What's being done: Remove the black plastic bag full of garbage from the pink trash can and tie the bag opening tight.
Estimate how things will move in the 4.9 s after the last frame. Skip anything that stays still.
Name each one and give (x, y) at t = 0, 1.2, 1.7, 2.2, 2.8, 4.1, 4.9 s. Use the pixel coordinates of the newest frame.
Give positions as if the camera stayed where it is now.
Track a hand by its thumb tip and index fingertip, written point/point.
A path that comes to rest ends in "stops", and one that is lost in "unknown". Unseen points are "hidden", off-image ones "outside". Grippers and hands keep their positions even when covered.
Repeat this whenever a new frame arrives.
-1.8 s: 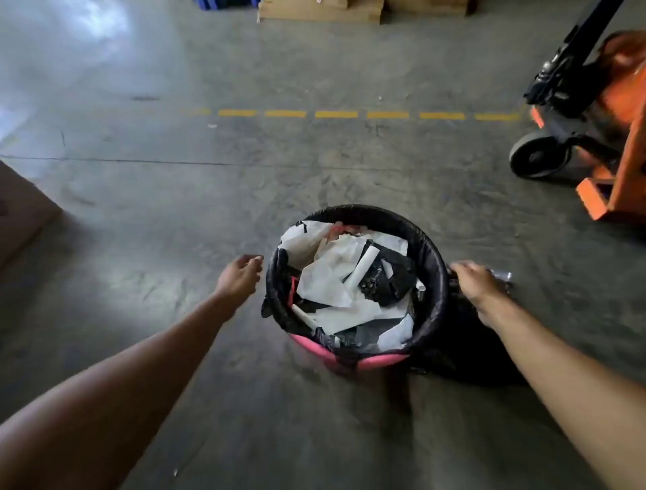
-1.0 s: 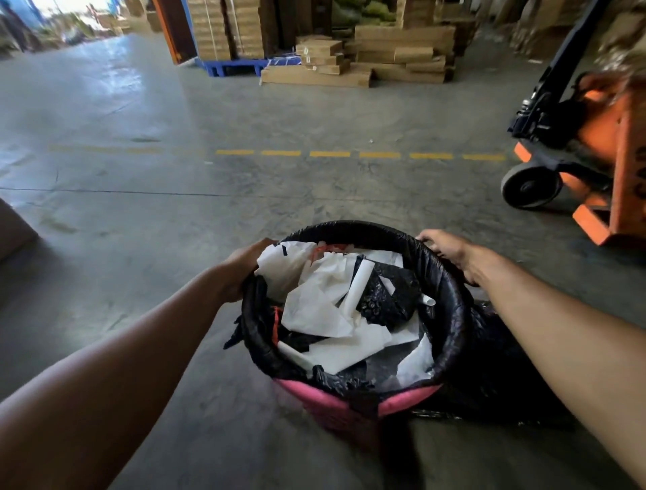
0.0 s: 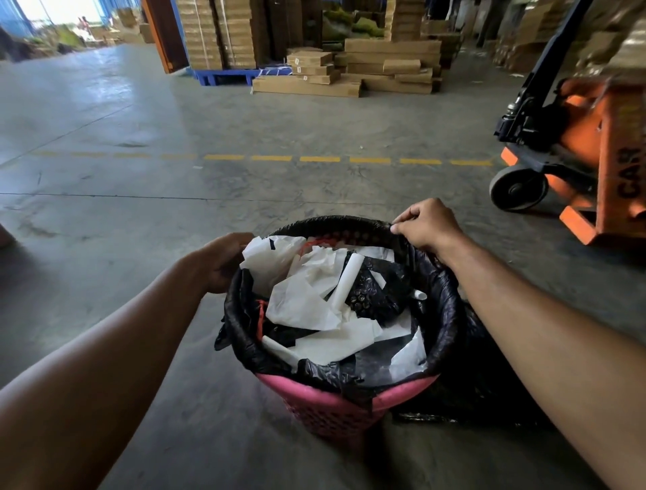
pink mesh trash can: (341, 338) (338, 358) stops
black bag full of garbage: (341, 308) (335, 310) (339, 311) (339, 318) (338, 324) (332, 330) (340, 328)
left hand: (264, 255)/(273, 265) (209, 263)/(220, 260) (231, 296)/(218, 312) (156, 179)/(170, 202) (382, 273)/(384, 244) (320, 201)/(349, 239) (357, 271)/(352, 258)
right hand: (391, 226)/(392, 226) (478, 267)/(478, 269) (467, 330)/(504, 325) (516, 193)/(520, 201) (341, 219)/(349, 221) (357, 307)/(363, 312) (373, 244)/(352, 239)

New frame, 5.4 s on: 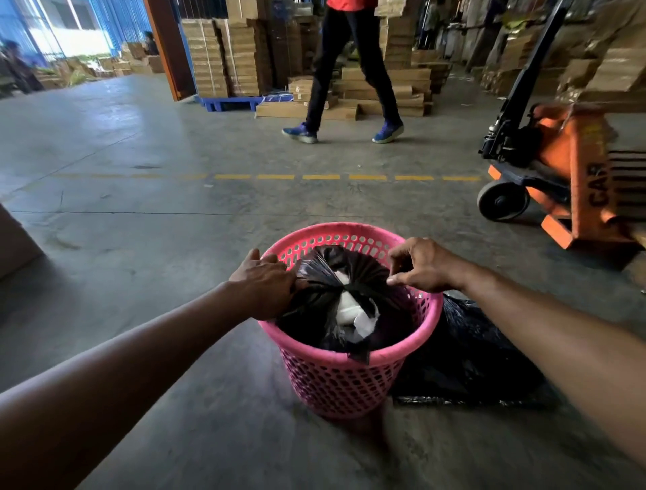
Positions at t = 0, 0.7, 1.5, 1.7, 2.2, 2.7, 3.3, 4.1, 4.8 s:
black bag full of garbage: (343, 303) (345, 306) (346, 308) (344, 309) (340, 310) (342, 305) (341, 303) (348, 301) (356, 293)
left hand: (304, 283)/(298, 277) (319, 229)/(326, 255) (344, 247)/(351, 263) (331, 245)/(338, 256) (351, 249)/(346, 262) (334, 247)/(349, 256) (316, 263)/(316, 275) (348, 271)/(341, 264) (371, 229)/(356, 230)
right hand: (391, 284)/(397, 281) (407, 279)/(403, 275) (363, 251)/(359, 246) (368, 261)/(372, 261) (343, 292)/(342, 272) (368, 264)/(370, 245) (377, 277)/(371, 276) (422, 265)/(421, 268) (424, 263)/(420, 270)

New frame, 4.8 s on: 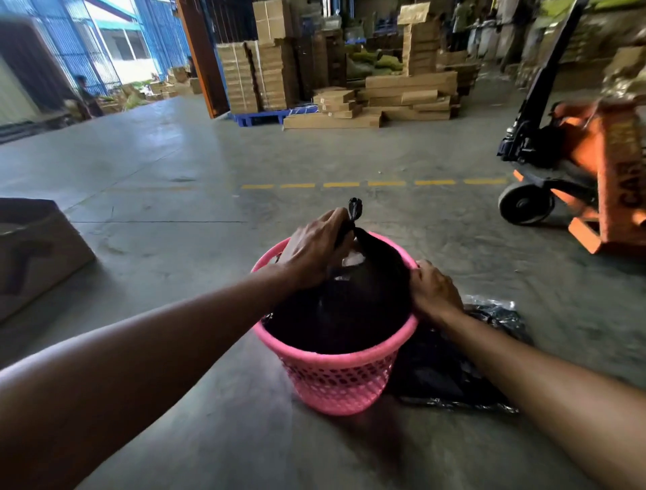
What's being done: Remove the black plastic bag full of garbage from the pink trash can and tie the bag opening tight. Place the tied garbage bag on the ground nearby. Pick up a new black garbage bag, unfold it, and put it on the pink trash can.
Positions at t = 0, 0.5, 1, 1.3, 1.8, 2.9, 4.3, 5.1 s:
pink mesh trash can: (336, 328) (335, 328) (337, 323) (337, 323) hidden hidden (305, 306) (334, 307)
black bag full of garbage: (340, 291) (336, 265) (280, 164) (124, 152) outside outside hidden hidden
left hand: (354, 232)/(341, 233) (337, 198)/(327, 187) (252, 51)/(260, 53) (89, 45)/(71, 54) outside outside (284, 310)/(294, 300) (366, 360)/(360, 351)
right hand: (415, 265)/(414, 273) (414, 267)/(413, 272) (344, 165)/(364, 143) (138, 191)/(219, 161) outside/(25, 259) outside (334, 239)/(341, 238) (474, 372)/(502, 318)

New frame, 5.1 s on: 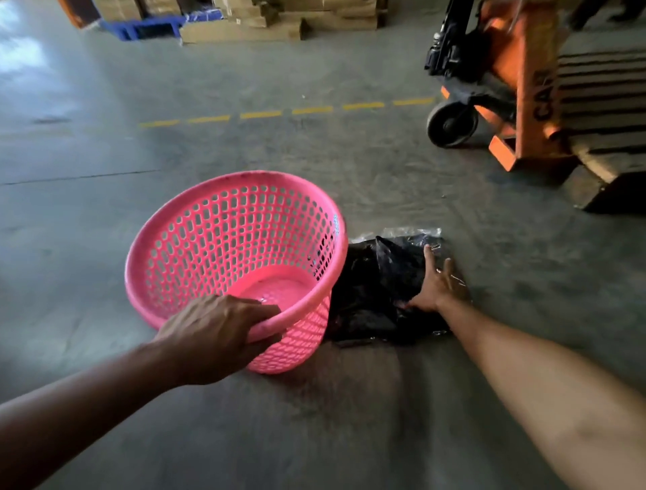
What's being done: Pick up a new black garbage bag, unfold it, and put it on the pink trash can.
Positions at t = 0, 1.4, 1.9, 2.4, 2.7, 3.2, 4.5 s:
pink mesh trash can: (247, 273) (234, 300) stops
empty black garbage bag: (389, 288) outside (223, 256) (232, 267) (231, 274) (228, 260) (219, 247)
left hand: (285, 334)/(279, 321) (281, 270)/(202, 137) (155, 212)/(143, 195) (167, 208)/(165, 206) (189, 217)/(188, 240) (111, 201)/(100, 204) (131, 272)/(111, 207)
right hand: (405, 306)/(431, 250) outside (285, 235)/(301, 182) (278, 240)/(282, 183) (239, 207)/(284, 190) (292, 152)/(299, 164) (321, 156)/(341, 108)

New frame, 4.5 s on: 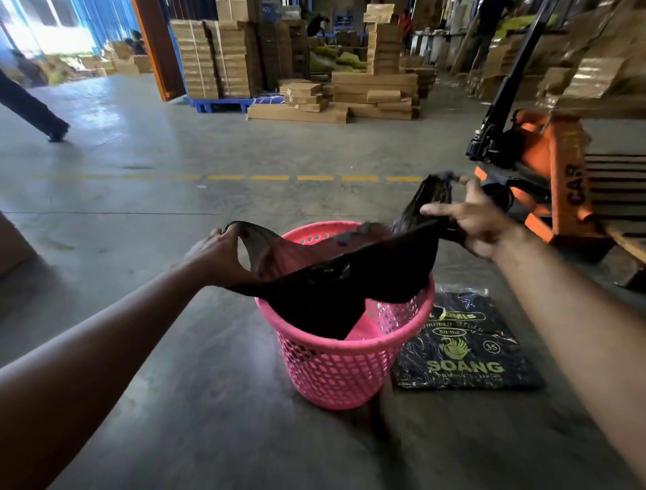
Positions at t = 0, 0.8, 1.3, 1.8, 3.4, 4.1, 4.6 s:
pink mesh trash can: (342, 318) (342, 318) (342, 318) (342, 318) (349, 348) (346, 305) (345, 302)
empty black garbage bag: (338, 271) (342, 280) (343, 309) (345, 300) (349, 337) (348, 272) (346, 269)
left hand: (270, 282)/(248, 234) (246, 316)/(244, 241) (255, 337)/(243, 276) (256, 253)/(258, 261) (257, 260)/(260, 275) (293, 289)/(297, 285) (279, 274)/(291, 281)
right hand: (426, 211)/(441, 179) (444, 282)/(455, 248) (432, 341)/(445, 296) (423, 247)/(433, 260) (424, 281)/(420, 295) (409, 277)/(401, 302) (408, 276)/(399, 296)

